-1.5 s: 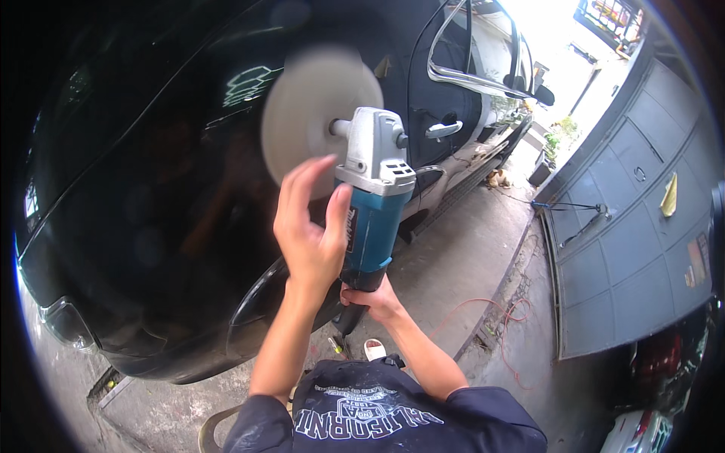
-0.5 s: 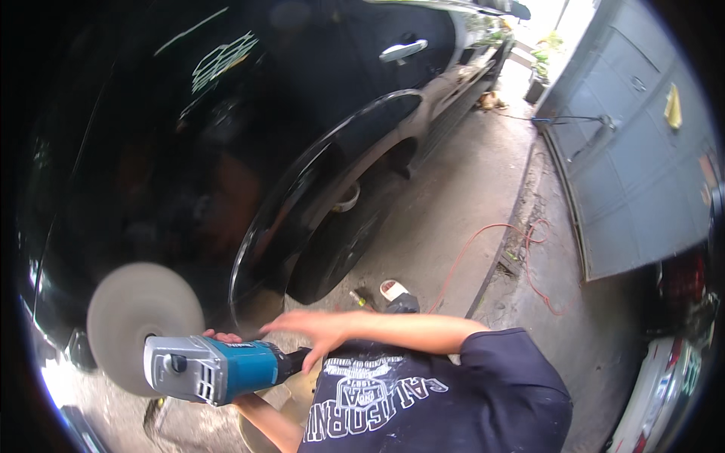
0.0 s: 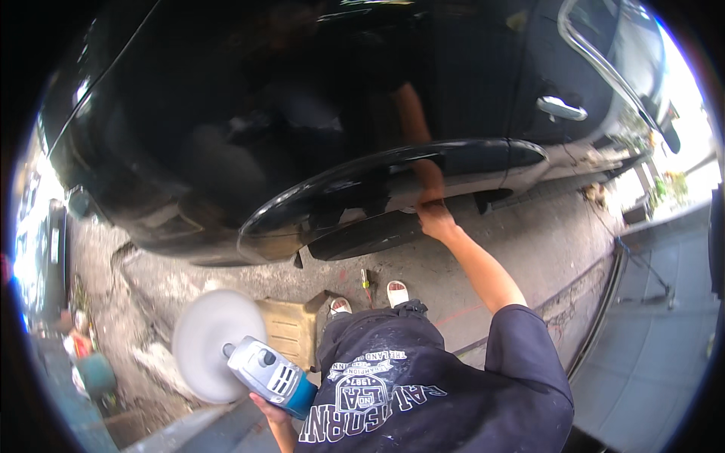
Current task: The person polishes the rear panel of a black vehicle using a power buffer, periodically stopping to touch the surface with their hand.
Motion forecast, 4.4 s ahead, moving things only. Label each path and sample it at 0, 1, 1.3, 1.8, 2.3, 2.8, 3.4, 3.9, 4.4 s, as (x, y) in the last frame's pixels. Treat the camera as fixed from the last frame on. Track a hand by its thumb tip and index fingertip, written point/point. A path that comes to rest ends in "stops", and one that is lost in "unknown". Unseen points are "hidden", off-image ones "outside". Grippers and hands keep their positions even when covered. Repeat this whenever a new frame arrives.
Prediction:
teal and silver power buffer with wool pad: (258, 365) (336, 363) (344, 363) (347, 357) (342, 350) (327, 350) (276, 356) (272, 353) (291, 346)
left hand: (245, 395)/(256, 367) (327, 395)/(328, 384) (333, 390)/(328, 381) (337, 386)/(331, 377) (330, 374)/(324, 369) (306, 384)/(309, 380) (250, 378)/(263, 378) (247, 369)/(261, 361) (262, 364)/(273, 361)
right hand: (422, 221)/(415, 199) (396, 211)/(392, 200) (410, 203)/(404, 190) (414, 206)/(407, 191) (433, 216)/(425, 207) unknown

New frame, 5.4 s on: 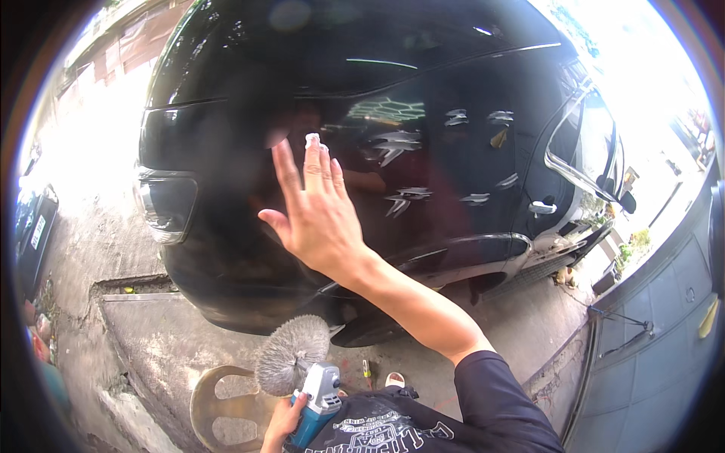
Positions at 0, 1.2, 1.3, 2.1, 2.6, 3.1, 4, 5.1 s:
teal and silver power buffer with wool pad: (318, 385) (326, 377) (325, 379) (335, 378) (328, 381) (317, 380) (306, 386) (311, 387)
left hand: (301, 394)/(303, 401) (311, 386)/(311, 397) (310, 386)/(311, 398) (322, 381)/(318, 396) (312, 384)/(309, 396) (302, 387)/(302, 401) (291, 392)/(295, 404) (297, 397)/(301, 406)
right hand: (264, 211)/(283, 139) (354, 258)/(360, 206) (362, 275)/(366, 224) (469, 225)/(486, 209) (408, 236)/(432, 211) (500, 124)/(516, 123) (280, 300)/(309, 254) (240, 266)/(239, 220)

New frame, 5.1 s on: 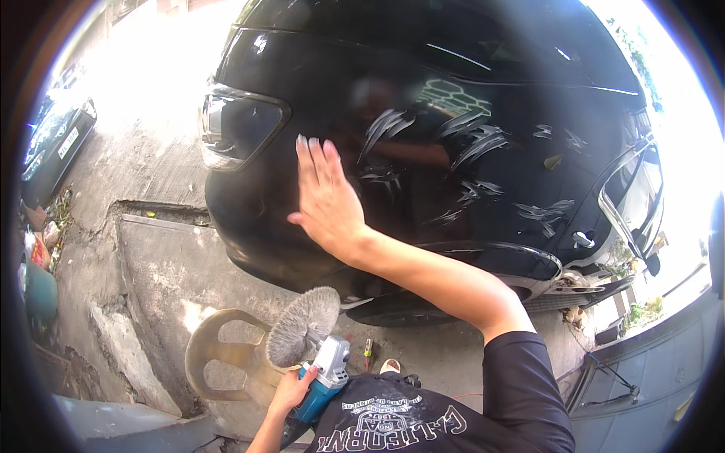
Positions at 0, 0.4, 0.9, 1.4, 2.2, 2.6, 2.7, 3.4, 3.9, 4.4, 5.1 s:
teal and silver power buffer with wool pad: (328, 359) (306, 356) (267, 297) (350, 315) (431, 262) (521, 234) (515, 232) (304, 222) (499, 202) (456, 215) (359, 256)
left hand: (313, 367)/(310, 376) (274, 369)/(291, 367) (286, 293)/(330, 283) (364, 326)/(402, 309) (449, 272)/(467, 245) (548, 246)/(525, 220) (538, 235)/(518, 218) (266, 211)/(265, 181) (518, 183)/(509, 153) (480, 194)/(471, 161) (387, 252)/(373, 217)
right hand: (302, 217)/(315, 167) (318, 270)/(316, 261) (410, 242)/(348, 221) (449, 206)/(389, 167) (492, 335)/(460, 295) (481, 314)/(506, 281) (477, 314)/(503, 281) (355, 308)/(376, 250) (436, 302)/(468, 269) (414, 307)/(448, 268) (318, 314)/(334, 280)

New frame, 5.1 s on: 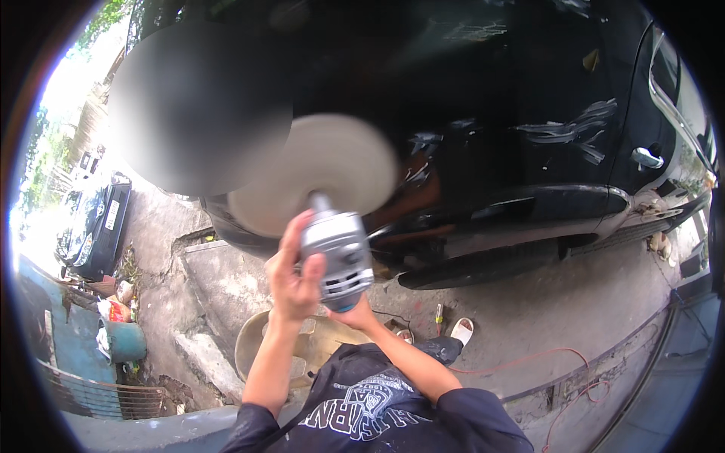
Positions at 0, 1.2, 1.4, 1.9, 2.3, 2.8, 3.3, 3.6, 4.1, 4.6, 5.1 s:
teal and silver power buffer with wool pad: (334, 249) (291, 225) (298, 175) (272, 268) (245, 202) (374, 166) (583, 57) (340, 169) (484, 22) (446, 35) (365, 218)
left hand: (318, 256)/(304, 214) (226, 224)/(229, 190) (212, 187)/(218, 153) (231, 274)/(238, 250) (183, 208)/(199, 174) (300, 149)/(316, 118) (578, 23)/(557, 4) (262, 159)/(280, 124) (424, 10)/outside outside (364, 201)/(335, 161)
right hand: (327, 311)/(339, 272) (347, 312)/(366, 255) (363, 303)/(390, 237) (366, 311)/(357, 260) (365, 299)/(368, 224) (472, 289)/(482, 209) (563, 250)/(577, 187) (458, 290)/(465, 209) (559, 249)/(579, 141) (520, 260)/(546, 154) (405, 301)/(414, 237)

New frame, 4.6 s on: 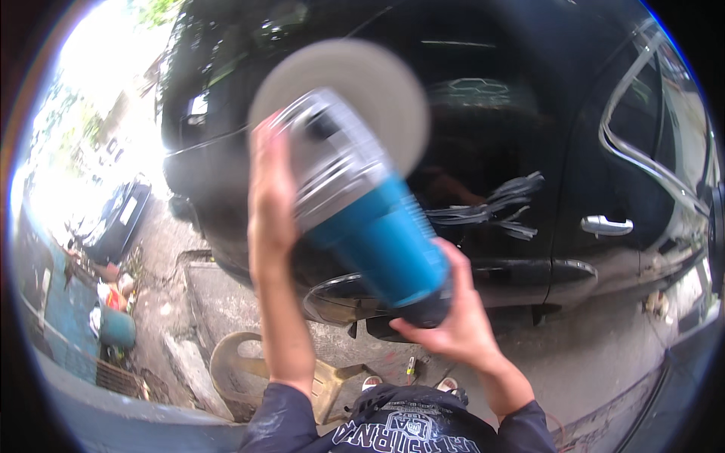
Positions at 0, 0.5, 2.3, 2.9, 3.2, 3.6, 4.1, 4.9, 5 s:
teal and silver power buffer with wool pad: (333, 153) (302, 272) (298, 294) (394, 265) (522, 247) (314, 271) (273, 251) (536, 211) (568, 174)
left hand: (269, 137)/(289, 115) (277, 263)/(273, 233) (291, 296)/(290, 264) (380, 249)/(378, 222) (535, 231)/(518, 203) (276, 257)/(286, 234) (225, 237)/(243, 217) (550, 189)/(530, 165) (575, 147)/(548, 131)
right hand: (398, 324)/(436, 239) (339, 341)/(354, 292) (302, 345)/(320, 305) (380, 348)/(402, 307) (449, 341)/(461, 314) (364, 347)/(382, 299) (352, 335)/(365, 280) (521, 333)/(544, 277) (539, 320)/(560, 265)

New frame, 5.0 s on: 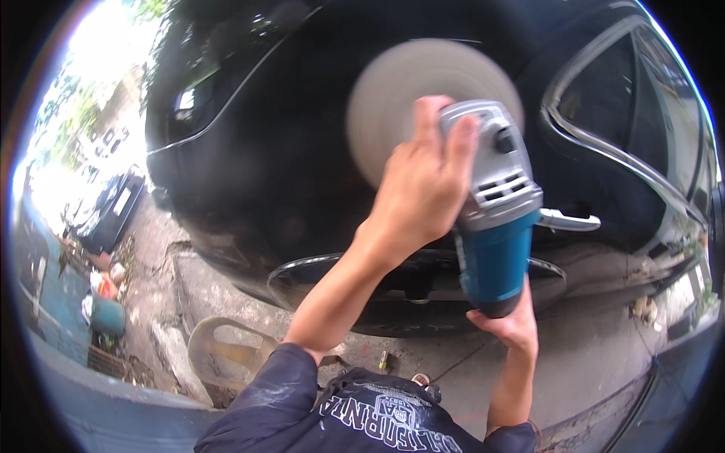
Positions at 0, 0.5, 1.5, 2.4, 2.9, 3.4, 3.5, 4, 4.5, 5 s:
teal and silver power buffer with wool pad: (485, 161) (297, 199) (350, 244) (228, 274) (402, 257) (310, 255) (304, 254) (425, 259) (275, 252) (414, 257)
left hand: (464, 127)/(445, 115) (241, 178)/(256, 166) (293, 226)/(294, 203) (197, 264)/(207, 245) (420, 263)/(418, 234) (325, 263)/(325, 233) (321, 264)/(321, 233) (441, 264)/(438, 233) (244, 236)/(252, 214) (405, 237)/(400, 213)
right hand: (468, 317)/(497, 261) (334, 322)/(370, 266) (358, 336)/(386, 300) (261, 326)/(273, 289) (298, 306)/(312, 288) (266, 313)/(291, 279) (264, 312)/(288, 277) (306, 310)/(320, 289) (310, 328)/(326, 280) (405, 339)/(426, 292)

